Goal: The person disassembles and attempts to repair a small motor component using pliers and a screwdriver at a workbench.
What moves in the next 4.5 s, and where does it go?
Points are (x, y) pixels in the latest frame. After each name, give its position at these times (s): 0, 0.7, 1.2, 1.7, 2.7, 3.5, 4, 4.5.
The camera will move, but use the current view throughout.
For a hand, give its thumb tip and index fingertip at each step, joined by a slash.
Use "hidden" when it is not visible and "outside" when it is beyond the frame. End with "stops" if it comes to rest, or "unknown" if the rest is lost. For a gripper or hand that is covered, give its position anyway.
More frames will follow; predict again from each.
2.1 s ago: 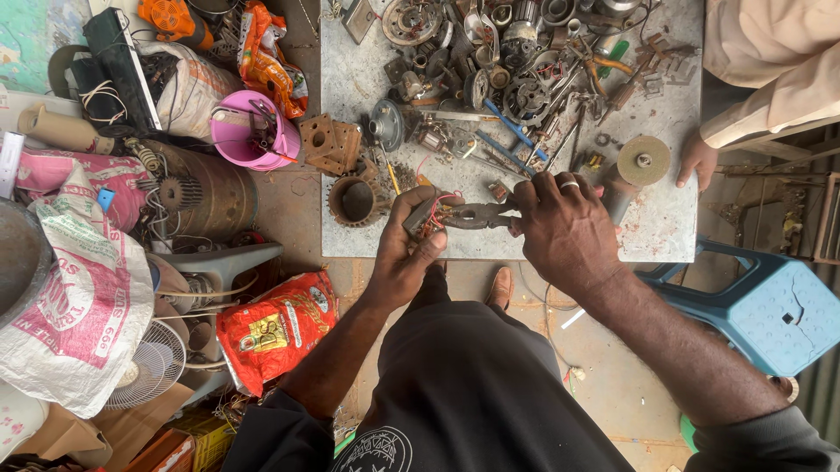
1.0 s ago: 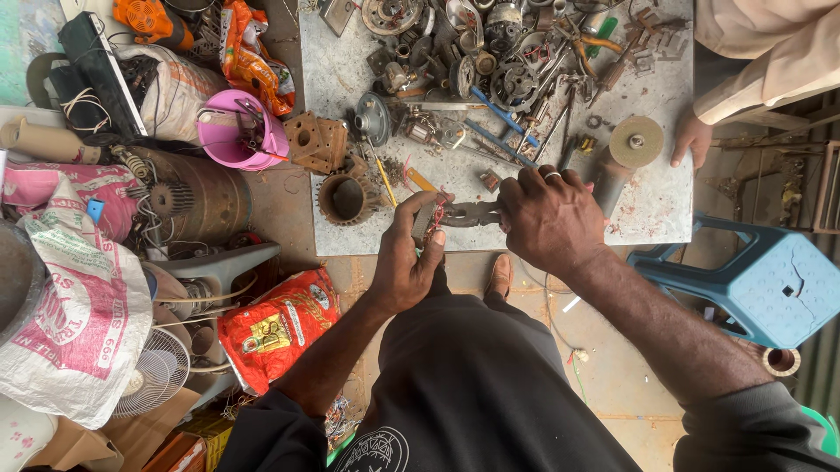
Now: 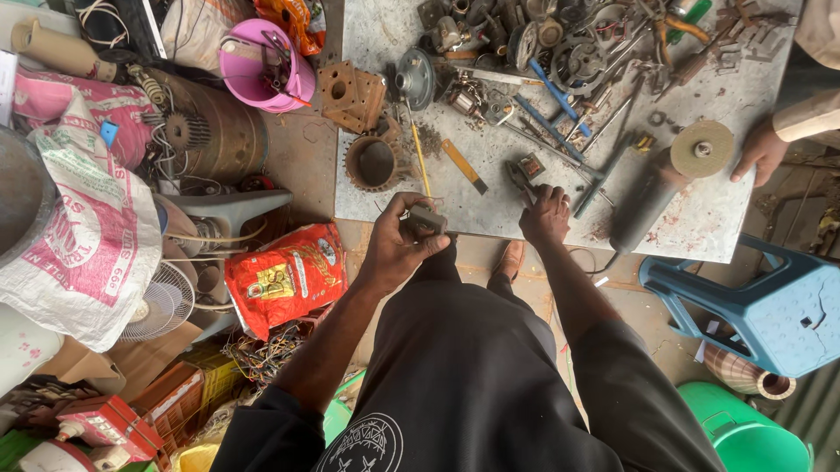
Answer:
small motor component with copper coil: (424, 223) (443, 194) (446, 171) (440, 156) (452, 146) (461, 161) (497, 232) (501, 231)
red-handled pliers: (526, 190) (542, 197) stops
long yellow-shaft screwdriver with green handle: (423, 168) (423, 168) (439, 140) (507, 188) (475, 220) (485, 220) (520, 233) (515, 233)
left hand: (446, 239)/(431, 200) (426, 190)/(435, 178) (422, 155)/(450, 158) (419, 135)/(443, 143) (428, 122)/(452, 132) (445, 130)/(458, 136) (497, 199)/(491, 209) (507, 220)/(489, 224)
right hand: (525, 203)/(539, 190) (502, 220)/(516, 199) (446, 217)/(457, 195) (520, 265)/(523, 245) (510, 315)/(515, 281) (515, 320)/(525, 285) (546, 308)/(550, 297) (549, 296)/(551, 291)

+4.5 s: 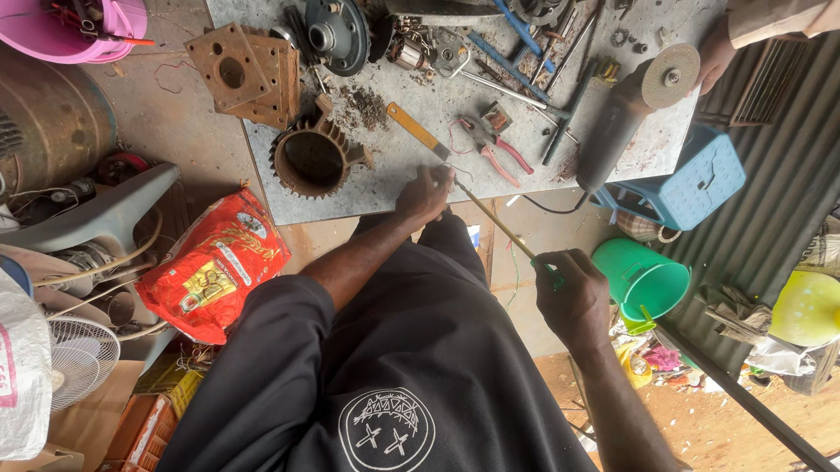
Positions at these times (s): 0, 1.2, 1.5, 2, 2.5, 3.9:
small motor component with copper coil: (442, 177) (443, 175) (436, 164) (433, 154) (419, 157) (419, 157)
long yellow-shaft screwdriver with green handle: (509, 235) (481, 190) (445, 202) (519, 194) (463, 80) (455, 71)
short steel-shaft screwdriver with green handle: outside outside outside outside outside (613, 16)
left hand: (452, 172)/(431, 178) (443, 186)/(443, 171) (442, 177)/(435, 159) (435, 174)/(426, 150) (426, 192)/(405, 145) (424, 186)/(408, 169)
right hand: (537, 265)/(539, 260) (494, 201)/(506, 193) (427, 235)/(421, 212) (556, 202)/(576, 197) (506, 87)/(518, 76) (611, 41)/(623, 24)

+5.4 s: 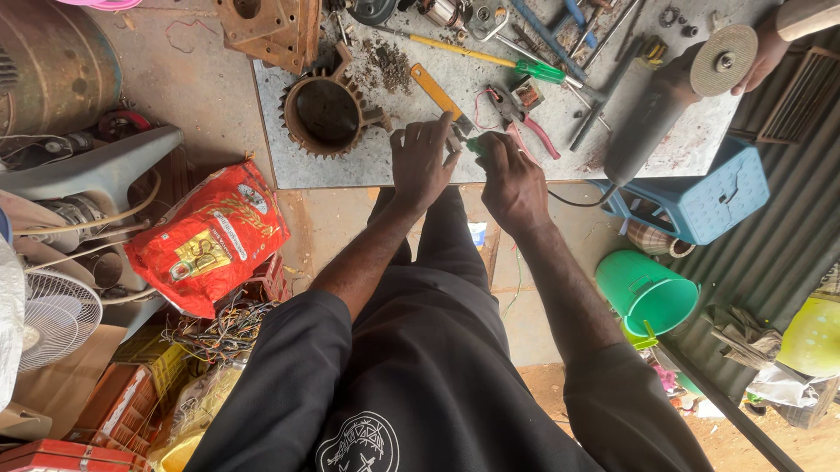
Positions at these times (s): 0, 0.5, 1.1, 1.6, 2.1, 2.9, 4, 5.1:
small motor component with copper coil: (453, 139) hidden hidden hidden hidden hidden (455, 174) (458, 165)
red-handled pliers: (517, 119) (517, 119) (513, 125) (515, 179) (470, 161) (476, 151) (500, 142) (500, 142)
short steel-shaft screwdriver with green handle: (472, 144) (471, 147) (459, 132) (451, 135) (446, 152) (443, 143) (471, 161) (473, 272)
left hand: (458, 156)/(447, 109) (475, 153)/(476, 116) (463, 143)/(460, 125) (450, 137)/(455, 122) (463, 142)/(466, 138) (457, 139)/(465, 121) (460, 167)/(460, 139) (456, 144)/(485, 161)
right hand: (487, 155)/(484, 140) (481, 156)/(492, 117) (517, 154)/(528, 132) (498, 188)/(540, 153) (479, 188)/(513, 154) (482, 177)/(521, 145) (474, 154)/(473, 142) (466, 271)/(456, 253)

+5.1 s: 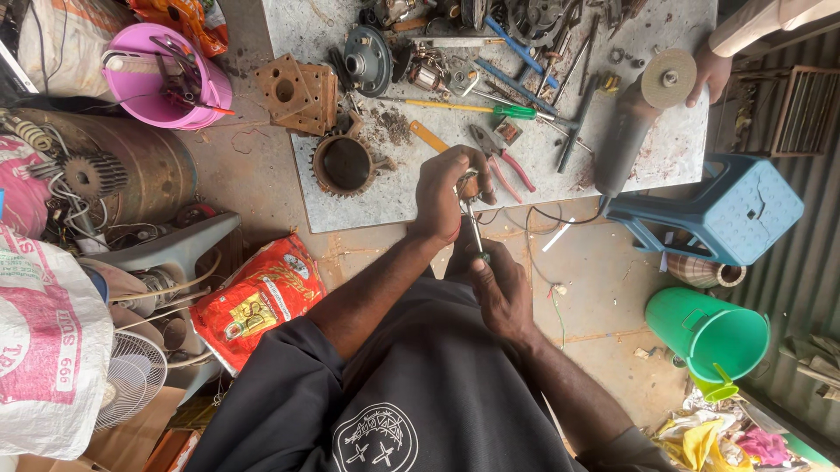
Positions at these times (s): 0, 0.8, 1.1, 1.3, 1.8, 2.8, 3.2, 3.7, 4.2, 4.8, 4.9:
small motor component with copper coil: (469, 186) (471, 205) (482, 210) (489, 211) (484, 204) (462, 187) (465, 194) (449, 188) (440, 173) stops
short steel-shaft screwdriver with green handle: (479, 246) (488, 258) (485, 263) (486, 267) (486, 264) (513, 257) (507, 252) (487, 218) (477, 195) (470, 184) (468, 182)
left hand: (461, 158)/(484, 170) (448, 169)/(494, 190) (475, 175)/(503, 201) (480, 174)/(503, 199) (475, 167)/(507, 180) (441, 166)/(480, 174) (453, 186)/(478, 179) (453, 177)/(451, 183) (447, 167)/(438, 164) (445, 190)/(444, 160) (445, 190)/(444, 160)
right hand: (477, 257)/(470, 249) (487, 278)/(485, 259) (490, 284)/(471, 277) (491, 285)/(473, 286) (498, 277)/(473, 294) (521, 278)/(520, 245) (520, 273)/(507, 245) (491, 228)/(496, 216) (480, 202)/(483, 196) (473, 192)/(475, 188) (473, 191)/(475, 186)

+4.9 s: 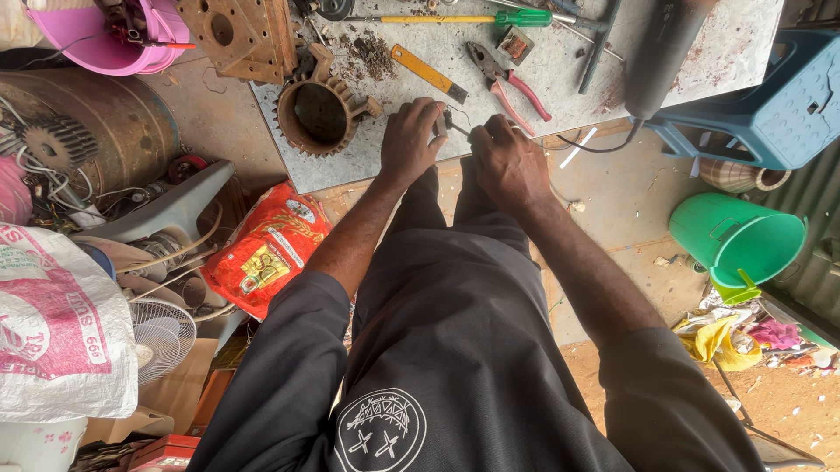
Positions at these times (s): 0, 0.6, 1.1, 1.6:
short steel-shaft screwdriver with green handle: (469, 136) (456, 113) (449, 113) (446, 116)
left hand: (445, 142)/(441, 105) (443, 144)/(434, 97) (453, 132)/(451, 91) (454, 130)/(447, 110)
right hand: (476, 147)/(478, 141) (469, 127)/(462, 118) (479, 88)/(488, 74) (498, 119)/(519, 83)

